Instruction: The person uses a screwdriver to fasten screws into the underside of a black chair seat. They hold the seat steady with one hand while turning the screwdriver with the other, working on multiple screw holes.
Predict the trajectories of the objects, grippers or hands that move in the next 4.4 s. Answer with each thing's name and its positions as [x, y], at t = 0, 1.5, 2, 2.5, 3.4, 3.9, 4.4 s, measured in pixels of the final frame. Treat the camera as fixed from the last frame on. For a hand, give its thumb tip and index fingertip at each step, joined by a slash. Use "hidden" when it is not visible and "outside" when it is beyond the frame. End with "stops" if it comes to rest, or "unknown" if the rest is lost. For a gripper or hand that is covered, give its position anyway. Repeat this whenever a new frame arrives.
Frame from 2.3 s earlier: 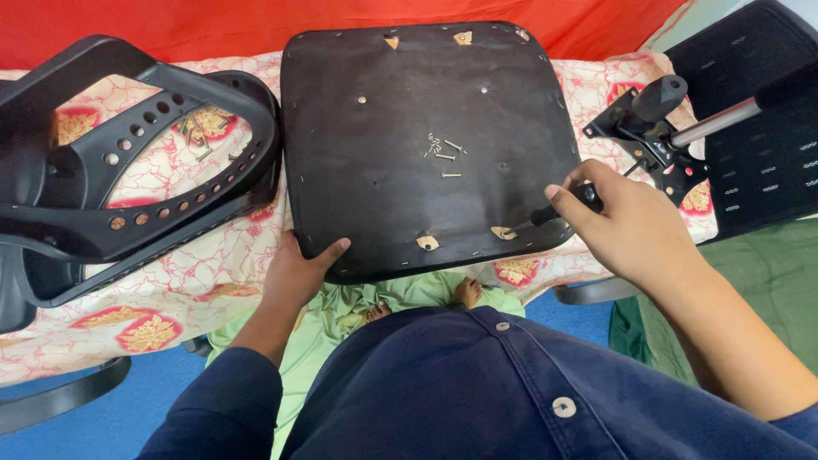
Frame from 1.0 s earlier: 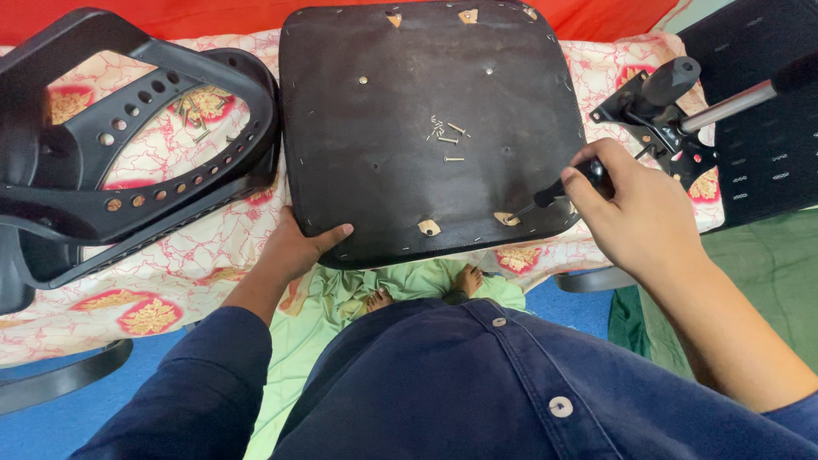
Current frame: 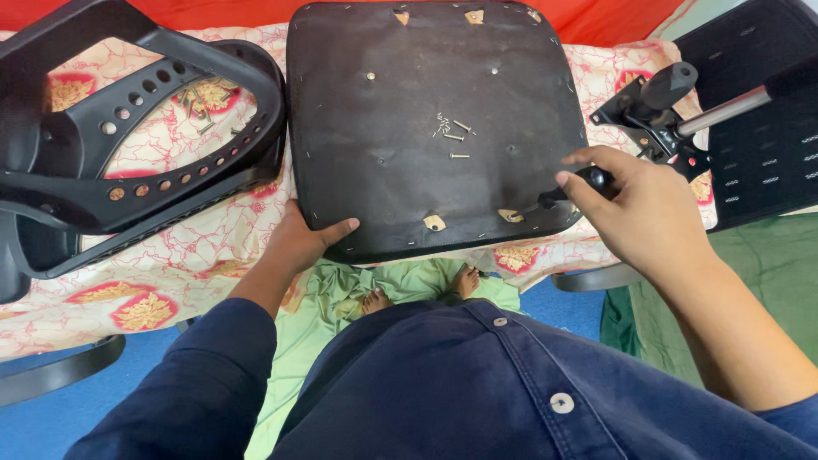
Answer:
black-handled screwdriver: [560, 193] [563, 192] [570, 187] [575, 180] [578, 195] [582, 194] [582, 189]
right hand: [568, 187]/[577, 170] [572, 189]/[590, 165] [574, 190]/[590, 162] [588, 173]/[611, 145] [586, 189]/[594, 179] [592, 184]/[614, 176] [603, 179]/[608, 171]

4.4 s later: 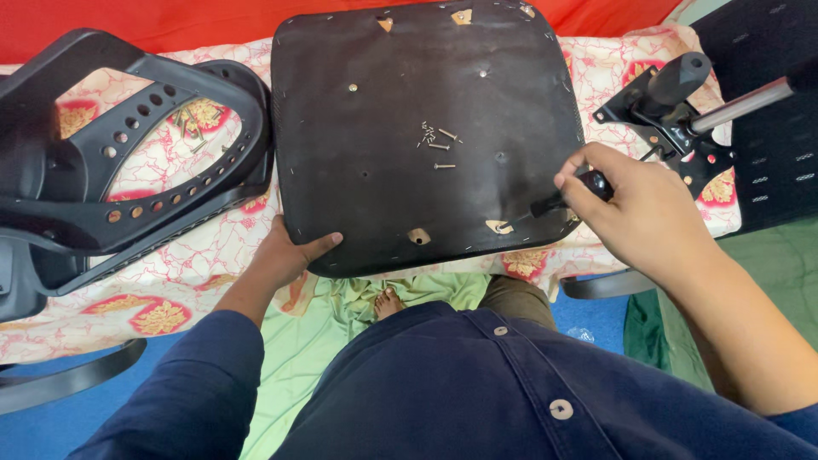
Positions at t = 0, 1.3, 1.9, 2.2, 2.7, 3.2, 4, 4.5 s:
black-handled screwdriver: [550, 203] [541, 203] [538, 207] [541, 208] [539, 208] [539, 216] [544, 207] [545, 208]
right hand: [568, 193]/[576, 184] [548, 191]/[570, 184] [532, 200]/[557, 190] [536, 203]/[570, 185] [537, 194]/[561, 190] [538, 202]/[566, 208] [537, 216]/[559, 183] [545, 212]/[573, 184]

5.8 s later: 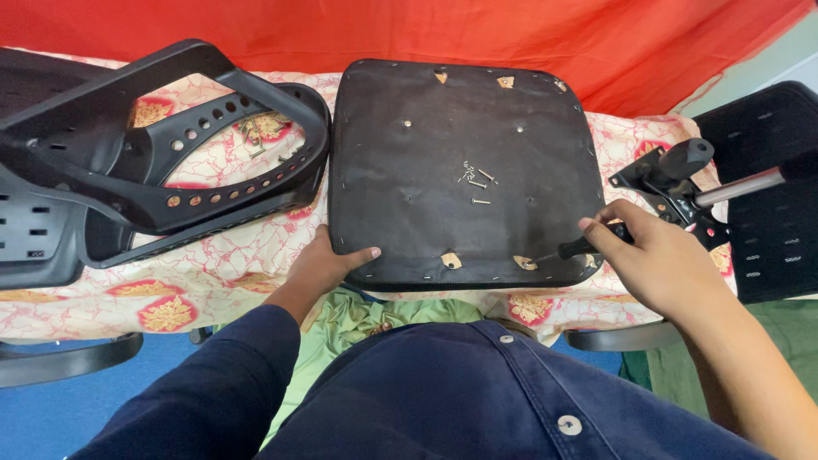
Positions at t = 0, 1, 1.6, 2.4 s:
black-handled screwdriver: [575, 248] [581, 249] [591, 253] [588, 255]
left hand: [378, 254]/[331, 229] [366, 223]/[339, 243] stops
right hand: [586, 231]/[600, 234] [594, 244]/[604, 233] [606, 233]/[618, 233] [602, 245]/[620, 243]

